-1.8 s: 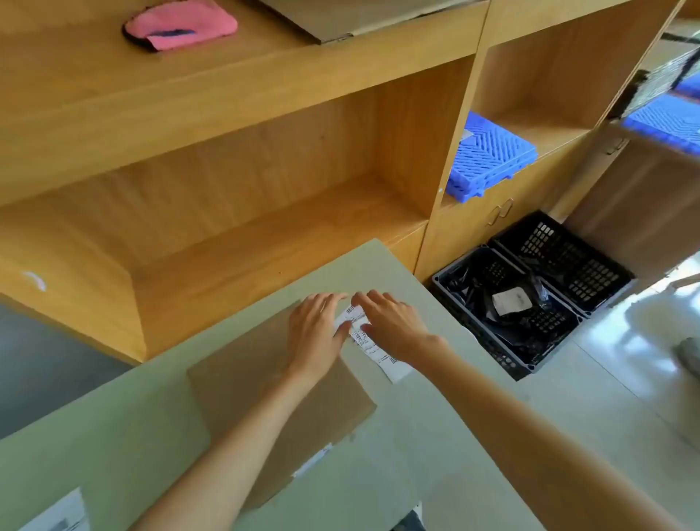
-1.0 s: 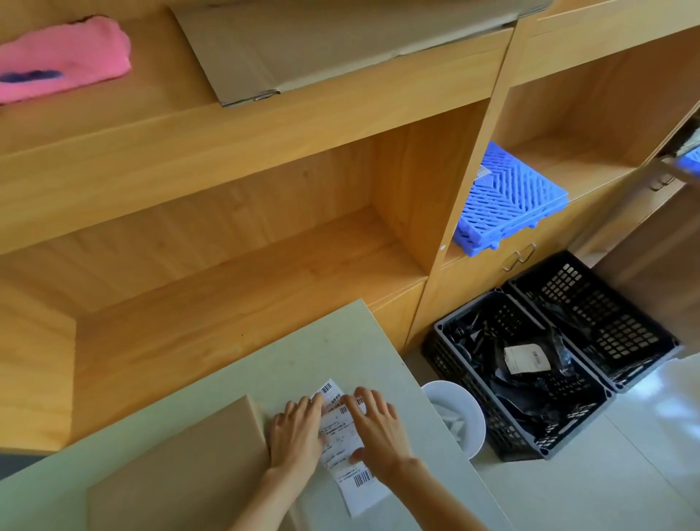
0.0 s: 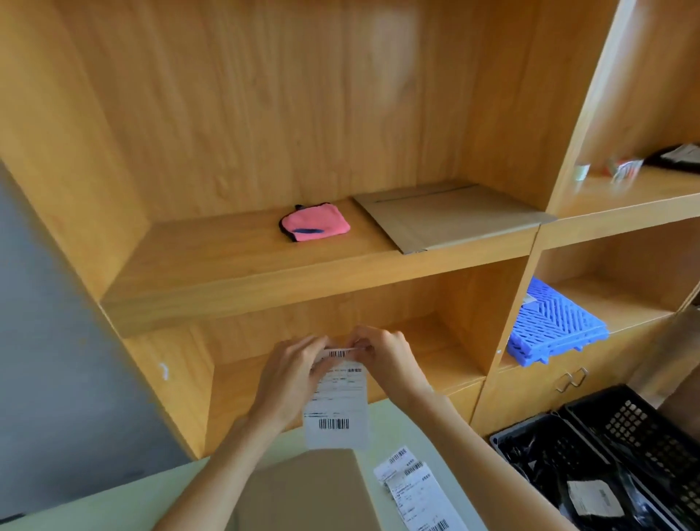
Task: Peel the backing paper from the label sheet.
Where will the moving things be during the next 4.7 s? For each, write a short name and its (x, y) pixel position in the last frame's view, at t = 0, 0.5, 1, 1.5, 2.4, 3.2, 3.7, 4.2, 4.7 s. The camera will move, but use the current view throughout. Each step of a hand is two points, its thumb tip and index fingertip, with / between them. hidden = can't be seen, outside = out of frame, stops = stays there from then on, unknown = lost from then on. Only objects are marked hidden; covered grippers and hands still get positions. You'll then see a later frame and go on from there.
white printed shipping label: (336, 399) (186, 347) (87, 349) (16, 367) (11, 366) (19, 365) (35, 358) stops
left hand: (344, 355)/(336, 351) (212, 276)/(203, 275) (131, 245)/(131, 262) (49, 238)/(80, 271) (42, 244)/(72, 275) (49, 246)/(86, 272) (65, 244)/(88, 273) (71, 248)/(92, 272) (74, 248)/(97, 267)
right hand: (356, 352)/(349, 350) (245, 277)/(245, 271) (176, 254)/(159, 260) (100, 266)/(92, 261) (90, 272)/(70, 262) (98, 269)/(77, 263) (109, 269)/(88, 262) (107, 267)/(84, 261) (107, 253)/(91, 260)

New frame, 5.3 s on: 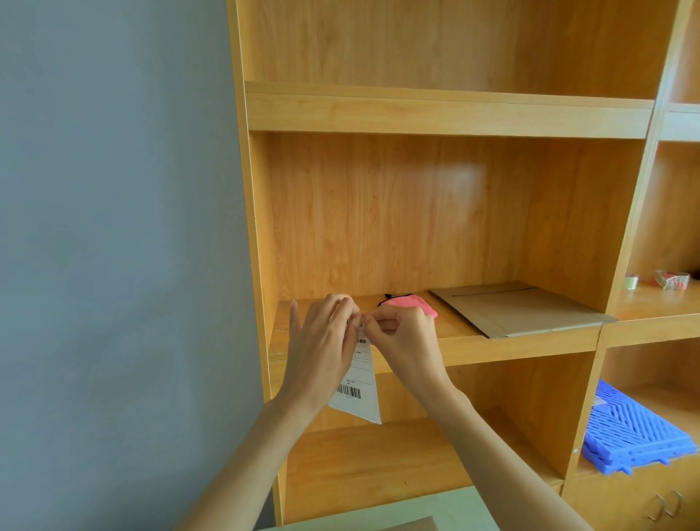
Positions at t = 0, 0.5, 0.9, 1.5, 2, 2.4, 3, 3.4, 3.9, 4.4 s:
white printed shipping label: (357, 372) (345, 380) (347, 372) (326, 380) (324, 383) (336, 375) (340, 375) (337, 378) (353, 363) (353, 367)
left hand: (355, 316)/(357, 324) (349, 313)/(354, 322) (366, 317)/(356, 314) (364, 322)/(354, 318) (366, 324)/(357, 320) (363, 326)/(353, 309) (363, 330)/(357, 322) (359, 325)/(355, 322) (356, 332)/(351, 327) (356, 323)/(351, 319)
right hand: (367, 317)/(357, 323) (369, 315)/(358, 326) (367, 312)/(355, 316) (369, 316)/(360, 325) (370, 320)/(363, 330) (368, 318)/(362, 330) (367, 324)/(362, 336) (366, 327)/(360, 335) (376, 317)/(370, 325) (361, 320)/(367, 311)

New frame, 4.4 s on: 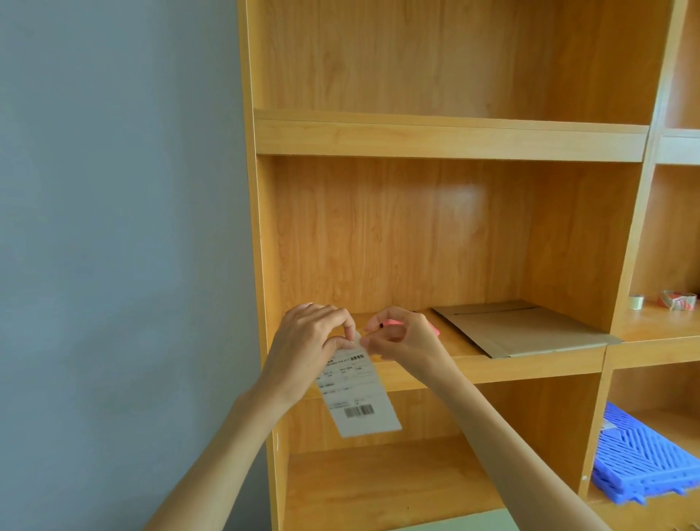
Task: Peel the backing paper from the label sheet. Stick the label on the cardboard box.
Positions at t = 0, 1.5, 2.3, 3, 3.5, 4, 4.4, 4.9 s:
white printed shipping label: (352, 386) (373, 310) (402, 350) (497, 474) (496, 475) (465, 455) (398, 423) (383, 411)
white backing paper: hidden (410, 363) (458, 444) outside outside outside stops
left hand: (356, 342)/(351, 337) (364, 247)/(365, 249) (407, 301)/(406, 301) (496, 433)/(507, 439) (492, 437)/(503, 442) (466, 412)/(473, 416) (406, 378)/(400, 369) (353, 368)/(349, 370)
right hand: (361, 339)/(367, 330) (427, 378)/(423, 346) (466, 411)/(447, 411) outside/(514, 530) outside (493, 418)/(482, 436) (402, 395)/(410, 386) (397, 367)/(402, 369)

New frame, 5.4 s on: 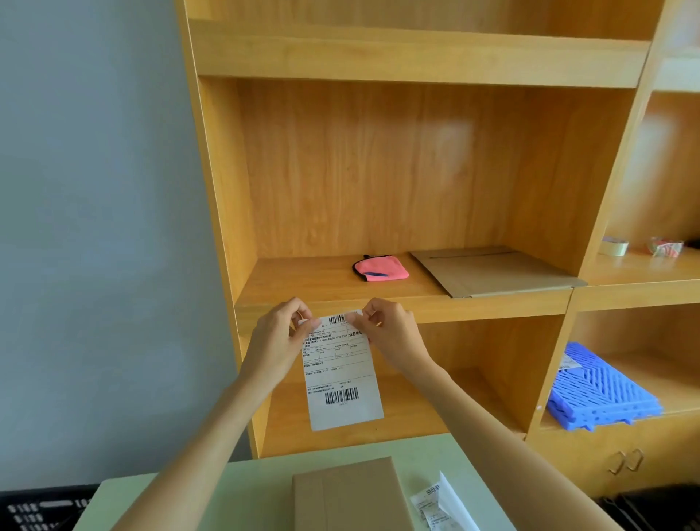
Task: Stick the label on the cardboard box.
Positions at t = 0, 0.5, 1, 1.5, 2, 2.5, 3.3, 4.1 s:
white printed shipping label: (340, 370) (346, 435) (357, 514) outside outside outside outside outside
left hand: (319, 318)/(309, 324) (338, 385)/(320, 388) (350, 455)/(331, 458) (349, 483)/(330, 487) (347, 484)/(330, 479) (345, 489)/(331, 482) (341, 490)/(329, 472) (350, 513)/(323, 479)
right hand: (346, 312)/(365, 327) (351, 382)/(372, 388) (354, 453)/(372, 456) (351, 477)/(367, 476) (350, 479)/(367, 477) (350, 485)/(367, 478) (351, 484)/(371, 463) (351, 514)/(374, 472)

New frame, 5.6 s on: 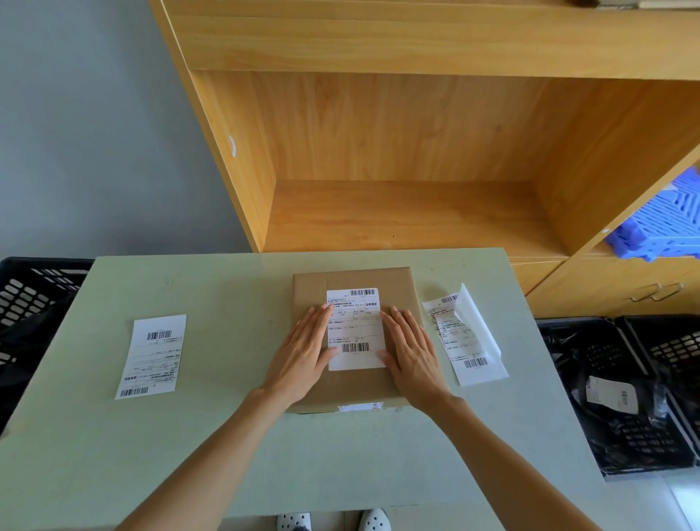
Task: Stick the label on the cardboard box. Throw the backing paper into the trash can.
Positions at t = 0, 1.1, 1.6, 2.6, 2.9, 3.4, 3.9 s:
white backing paper: (476, 322) (472, 314) (471, 310) (609, 265) outside (632, 365) (558, 393)
left hand: (340, 344)/(326, 306) (452, 299)/(462, 289) (455, 321)/(456, 315) (586, 258)/(578, 258) (653, 276)/(653, 275) (659, 297)/(648, 301) (613, 323)/(607, 322)
right hand: (380, 346)/(387, 312) (481, 331)/(491, 311) (487, 321)/(494, 314) (638, 279)/(636, 275) outside (632, 365)/(634, 361) (565, 388)/(563, 380)

